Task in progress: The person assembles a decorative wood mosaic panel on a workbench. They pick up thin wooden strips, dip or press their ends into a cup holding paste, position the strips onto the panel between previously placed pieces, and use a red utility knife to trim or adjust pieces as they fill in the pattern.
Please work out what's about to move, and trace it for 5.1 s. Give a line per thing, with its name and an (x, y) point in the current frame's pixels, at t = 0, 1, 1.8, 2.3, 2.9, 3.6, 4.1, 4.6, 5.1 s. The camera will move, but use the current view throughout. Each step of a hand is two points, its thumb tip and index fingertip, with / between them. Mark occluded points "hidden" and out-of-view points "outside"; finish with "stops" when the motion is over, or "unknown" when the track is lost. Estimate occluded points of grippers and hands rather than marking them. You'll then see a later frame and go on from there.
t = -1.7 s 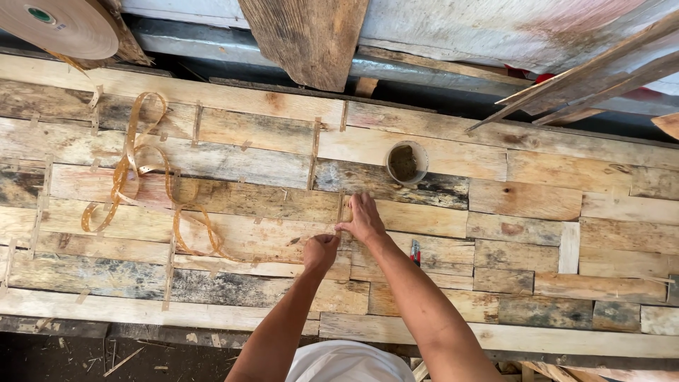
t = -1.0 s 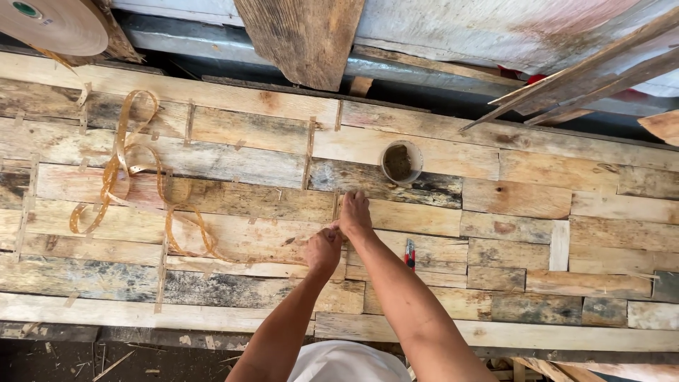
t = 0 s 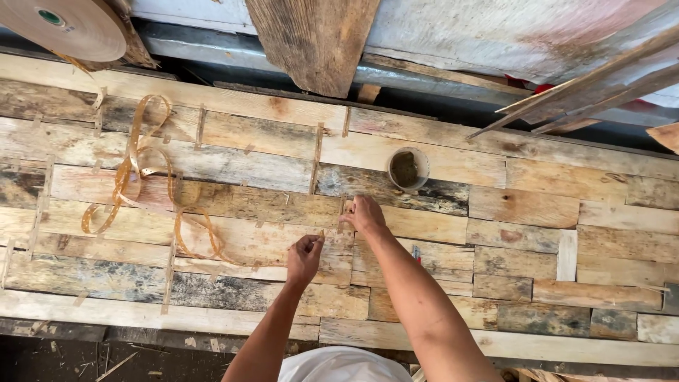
long curled brown tape: (142, 175) (149, 174) (151, 179) (150, 186) (151, 189) (150, 183) stops
left hand: (321, 238)/(322, 244) (319, 236)/(320, 239) (327, 252)/(331, 247) (333, 264)/(336, 256) (332, 274)/(331, 274) (330, 296)/(342, 271) (328, 295)/(342, 278) (325, 297)/(344, 284) (319, 278)/(342, 269)
right hand: (340, 217)/(355, 213) (343, 200)/(365, 205) (337, 238)/(336, 236) (342, 255)/(344, 252) (362, 269)/(365, 268) (364, 274)/(367, 275) (356, 273)/(359, 272) (356, 272)/(360, 272) (362, 266)/(363, 266)

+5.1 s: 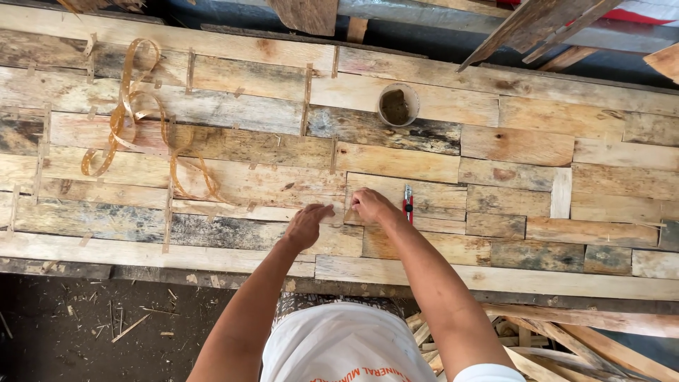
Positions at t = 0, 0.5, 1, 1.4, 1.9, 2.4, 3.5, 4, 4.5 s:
left hand: (311, 218)/(334, 209) (314, 231)/(338, 223) (315, 235)/(342, 225) (318, 233)/(341, 225) (318, 233)/(340, 225) (319, 234)/(341, 226) (321, 233)/(332, 229) (324, 223)/(337, 196) (334, 222)/(337, 197)
right hand: (354, 207)/(355, 207) (349, 215)/(350, 213) (347, 213)/(348, 211) (345, 213)/(347, 211) (345, 204)/(349, 200) (338, 215)/(353, 206) (341, 229)/(352, 204) (347, 215)/(355, 200) (367, 198)/(376, 188)

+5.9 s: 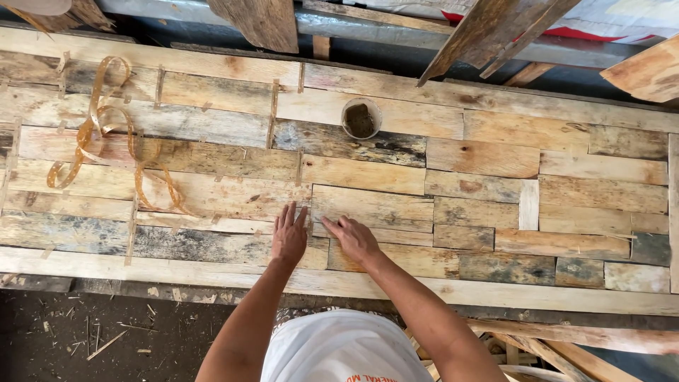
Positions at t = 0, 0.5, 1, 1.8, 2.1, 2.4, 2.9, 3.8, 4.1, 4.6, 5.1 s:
left hand: (303, 229)/(304, 206) (303, 229)/(305, 205) (303, 229)/(305, 206) (303, 228)/(304, 205) (303, 228)/(305, 205) (303, 229)/(304, 206) (303, 229)/(304, 206) (303, 228)/(307, 206) (303, 227)/(306, 205) (303, 218)/(305, 207) (306, 192)/(305, 193)
right hand: (350, 233)/(323, 219) (349, 230)/(321, 215) (350, 229)/(323, 215) (351, 229)/(322, 215) (350, 229)/(323, 215) (349, 228)/(323, 215) (349, 228)/(323, 215) (348, 232)/(323, 218) (349, 232)/(323, 215) (340, 234)/(337, 209) (328, 225)/(337, 203)

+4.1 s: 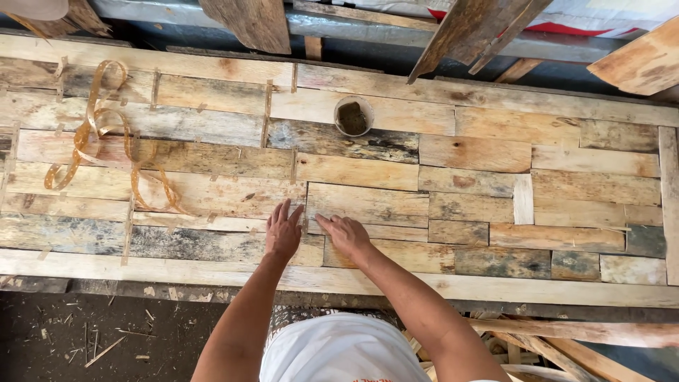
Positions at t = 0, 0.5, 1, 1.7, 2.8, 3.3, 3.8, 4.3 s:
red utility knife: hidden (315, 217) (277, 185) (277, 178) (308, 182) (361, 182) (432, 192) (432, 184)
wide pale wood strip: (368, 206) (368, 206) (368, 206) (368, 206) (368, 206) (362, 207) (362, 202) (376, 180)
left hand: (298, 227)/(300, 205) (297, 218)/(299, 207) (300, 192)/(299, 193) (301, 193)/(309, 178) (309, 190)/(306, 181) (305, 185)/(309, 185) (302, 184)/(305, 183) (305, 187)/(311, 190)
right hand: (343, 230)/(317, 214) (333, 233)/(330, 208) (322, 223)/(330, 202) (324, 226)/(334, 207) (328, 226)/(332, 213) (370, 223)/(373, 222) (418, 228)/(435, 221) (410, 221)/(425, 210)

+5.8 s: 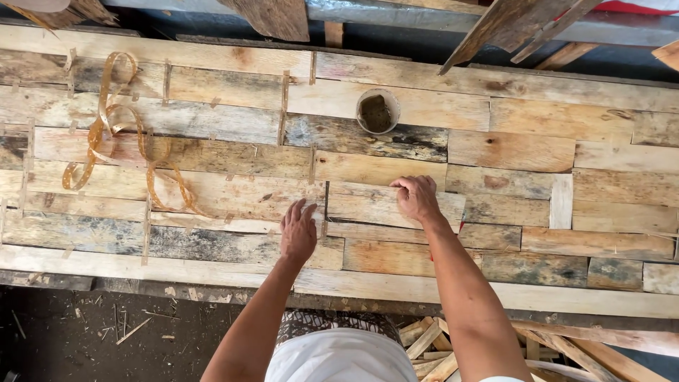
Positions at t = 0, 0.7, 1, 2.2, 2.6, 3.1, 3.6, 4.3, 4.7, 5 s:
red utility knife: (431, 256) (431, 256) (431, 256) (472, 236) (479, 236) (484, 232) (486, 230) (463, 250) stops
left hand: (311, 220)/(313, 205) (312, 220)/(314, 205) (314, 222)/(315, 205) (317, 223)/(315, 203) (319, 223)/(316, 203) (320, 223)/(316, 203) (341, 224)/(335, 198) (389, 231)/(388, 203) stops
right hand: (401, 190)/(392, 188) (396, 193)/(392, 187) (392, 194)/(393, 186) (449, 241)/(470, 226) (441, 234)/(458, 222) (440, 234)/(453, 224) (444, 234)/(459, 225) (455, 200)/(456, 199) (456, 202)/(456, 197) (458, 204)/(461, 199)

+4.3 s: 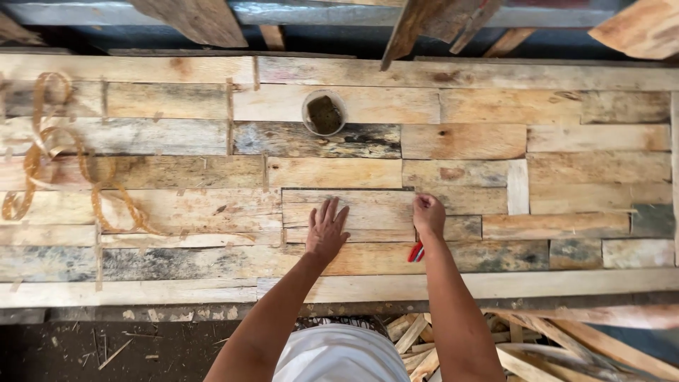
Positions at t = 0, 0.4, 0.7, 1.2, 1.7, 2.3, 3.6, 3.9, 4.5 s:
long curled brown tape: (51, 154) (51, 154) (51, 154) (51, 154) (51, 154) (51, 154) (51, 154) (51, 154) (71, 164)
left hand: (349, 235)/(346, 206) (349, 235)/(345, 206) (349, 235)/(345, 206) (348, 227)/(347, 204) (339, 229)/(346, 203) (290, 237)/(279, 214) (269, 240)/(273, 221) (211, 235)/(206, 223) (171, 244)/(162, 228)
right hand: (415, 197)/(416, 196) (416, 199)/(416, 194) (419, 201)/(422, 196) (411, 208)/(417, 201) (384, 220)/(392, 205) (361, 222)/(364, 209) (313, 241)/(317, 231) (303, 235)/(310, 234) (258, 254)/(265, 254)

